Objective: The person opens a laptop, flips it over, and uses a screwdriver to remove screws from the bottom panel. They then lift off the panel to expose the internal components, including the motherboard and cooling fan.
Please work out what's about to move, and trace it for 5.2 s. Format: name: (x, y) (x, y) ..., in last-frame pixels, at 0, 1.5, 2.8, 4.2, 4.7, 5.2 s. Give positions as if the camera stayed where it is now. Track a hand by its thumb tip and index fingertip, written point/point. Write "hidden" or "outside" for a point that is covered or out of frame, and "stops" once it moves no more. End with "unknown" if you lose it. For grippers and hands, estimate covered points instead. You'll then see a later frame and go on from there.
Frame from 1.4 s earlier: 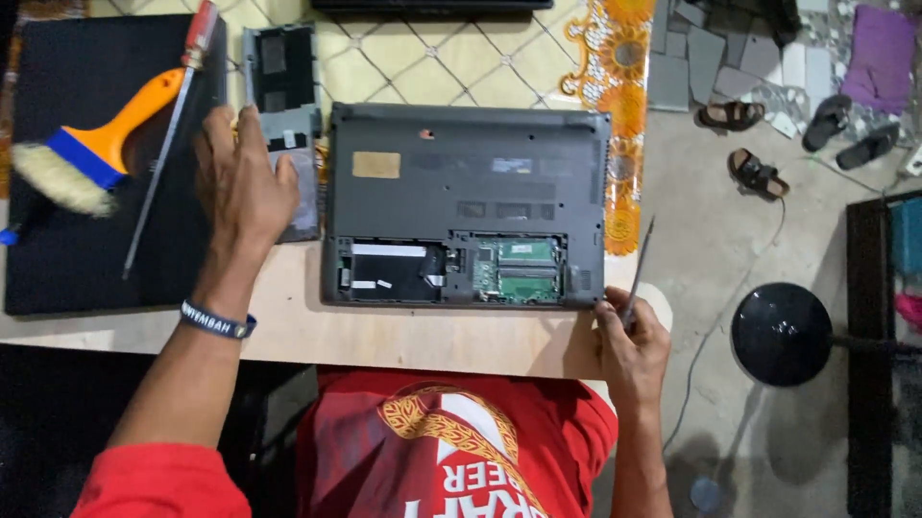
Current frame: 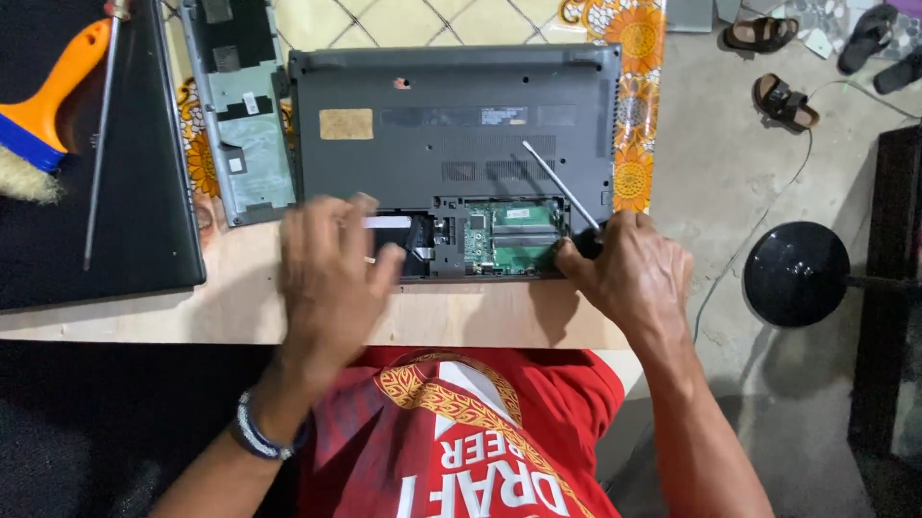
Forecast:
gray laptop bottom panel: (452, 161) (447, 152) (451, 159) (406, 182) stops
laptop with green motherboard: (452, 168) (447, 160) (451, 167) (404, 189) stops
clear-handled screwdriver: (572, 201) (648, 341) (636, 336) (661, 281) (662, 283) (654, 287)
left hand: (388, 256)/(367, 211) (459, 290)/(467, 267) (453, 290)/(470, 266) (403, 307)/(429, 277) (408, 305)/(433, 278) (410, 302)/(434, 279)
right hand: (562, 251)/(610, 249) (670, 372)/(657, 366) (645, 346)/(633, 359) (673, 287)/(686, 300) (689, 297)/(693, 307) (667, 299)/(696, 323)

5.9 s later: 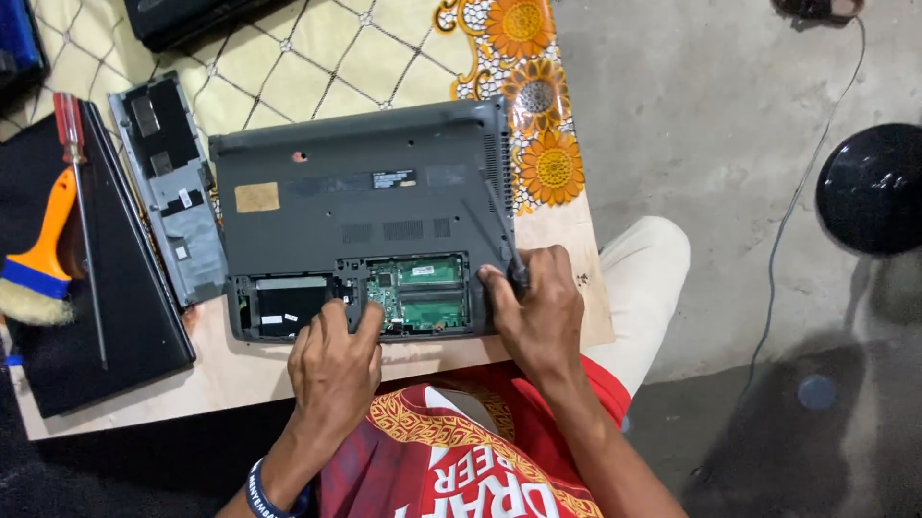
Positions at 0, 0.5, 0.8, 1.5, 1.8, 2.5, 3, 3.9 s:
laptop with green motherboard: (364, 226) (354, 234) (350, 233) (348, 231) (353, 234) (355, 227) (345, 234) (344, 224)
clear-handled screwdriver: (507, 245) (551, 217) (538, 217) (496, 201) (512, 210) (555, 348) (447, 330) (441, 306)
left hand: (361, 335)/(366, 312) (353, 319)/(363, 309) (356, 318)/(363, 310) (352, 319)/(365, 308) (358, 321)/(366, 310) (382, 323)/(376, 298) (432, 320)/(385, 268) (316, 347)/(317, 348)
right hand: (490, 271)/(516, 269) (496, 255)/(515, 263) (500, 254)/(512, 268) (501, 253)/(523, 259) (510, 253)/(524, 264) (545, 368)/(544, 379) (421, 315)/(425, 324) (423, 306)/(445, 302)

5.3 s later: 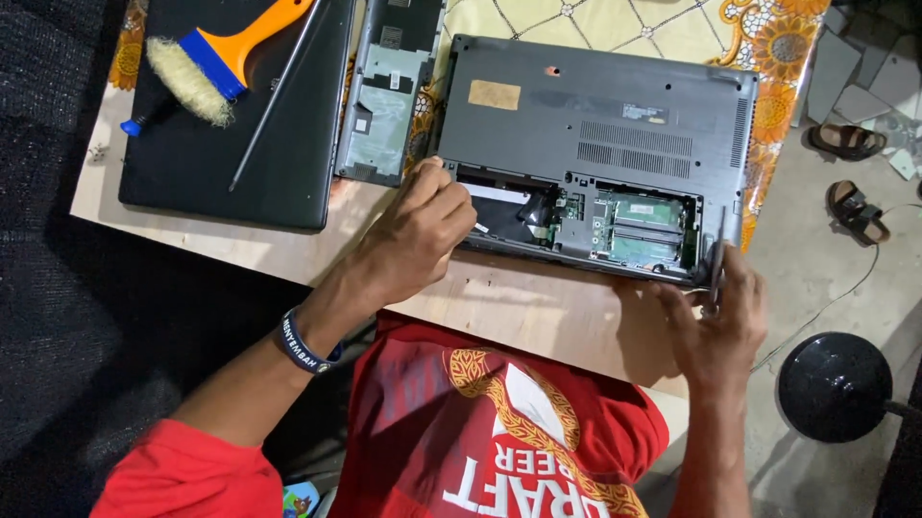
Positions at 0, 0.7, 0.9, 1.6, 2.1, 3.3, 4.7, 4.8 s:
gray laptop bottom panel: (594, 158) (601, 116) (603, 108) outside outside outside outside outside
laptop with green motherboard: (592, 167) (577, 142) (577, 142) (577, 142) (577, 142) (577, 142) (577, 142) (570, 147)
clear-handled screwdriver: (717, 266) (669, 276) (661, 263) (709, 237) (783, 264) (579, 189) (739, 155) (726, 210)
left hand: (442, 214)/(456, 224) (439, 187)/(404, 138) (441, 191)/(434, 163) (906, 341)/outside outside (274, 106)/(280, 118) (400, 224)/(404, 204) (424, 202)/(422, 187)
right hand: (658, 292)/(727, 248) (694, 286)/(717, 252) (685, 285)/(714, 247) (705, 279)/(752, 254) (777, 369)/(802, 352) (528, 194)/(520, 201) (701, 182)/(699, 187) (714, 218)/(719, 251)

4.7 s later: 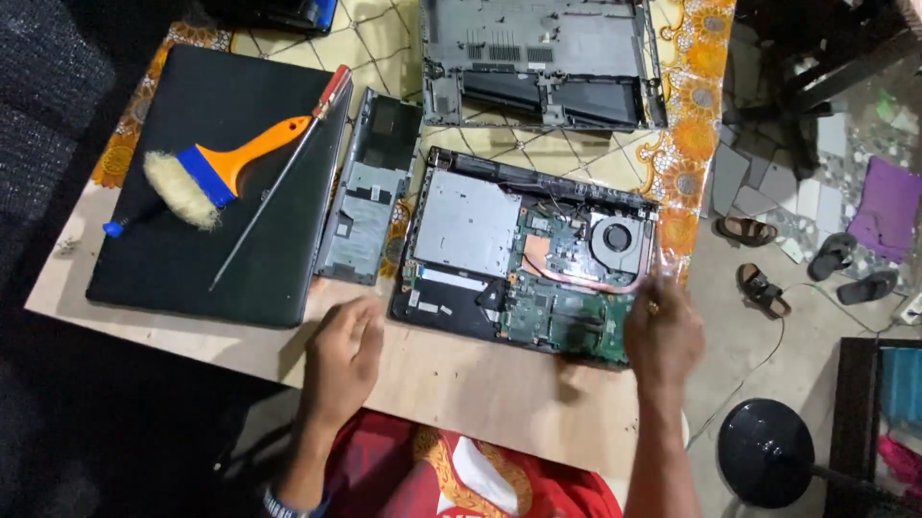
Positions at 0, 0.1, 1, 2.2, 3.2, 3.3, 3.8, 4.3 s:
laptop with green motherboard: (524, 259) (524, 258) (510, 316) stops
clear-handled screwdriver: (655, 266) (651, 307) (639, 374) (546, 425) (519, 418) (517, 418) (512, 423) (508, 438)
left hand: (374, 321)/(378, 301) (397, 301)/(395, 286) (396, 341)/(375, 311) (457, 349)/(455, 351) (413, 369)/(426, 371) (409, 370)/(423, 372) (413, 378)/(418, 384) (358, 346)/(360, 344)
right hand: (629, 286)/(628, 289) (642, 313)/(648, 340) (629, 382)/(630, 412) (534, 443)/(535, 409) (509, 438)/(507, 406) (507, 438)/(506, 405) (503, 440)/(500, 409) (505, 459)/(499, 422)

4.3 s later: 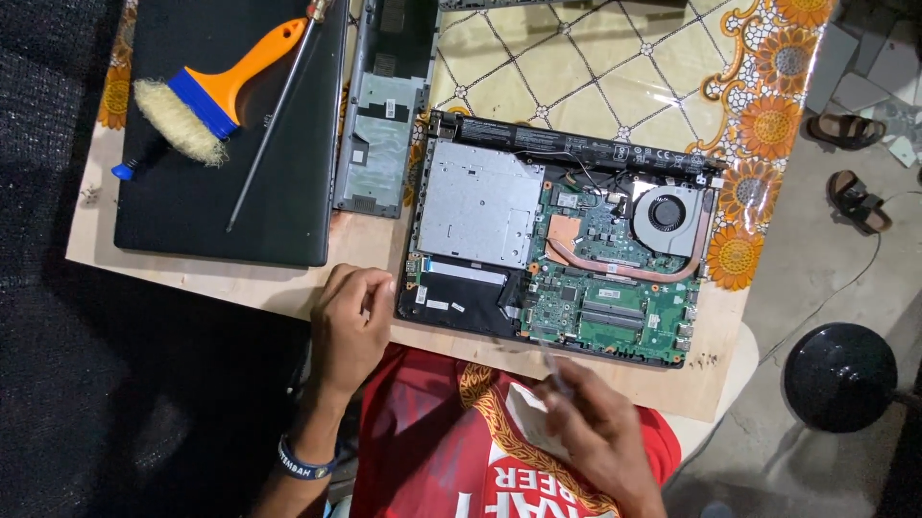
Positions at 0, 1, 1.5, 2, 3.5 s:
clear-handled screwdriver: (558, 377) (530, 90) (519, 93) (535, 102) (535, 102)
long red-handled screwdriver: (278, 104) (278, 104) (278, 104) (278, 104) (767, 472)
left hand: (388, 285)/(390, 284) (310, 242)/(309, 233) (196, 214)/(193, 198) (145, 174)/(119, 140) (568, 476)/(574, 479)
right hand: (554, 398)/(547, 360) (574, 100)/(548, 85) (558, 107)/(552, 69) (701, 184)/(697, 162) (901, 498)/(900, 440)

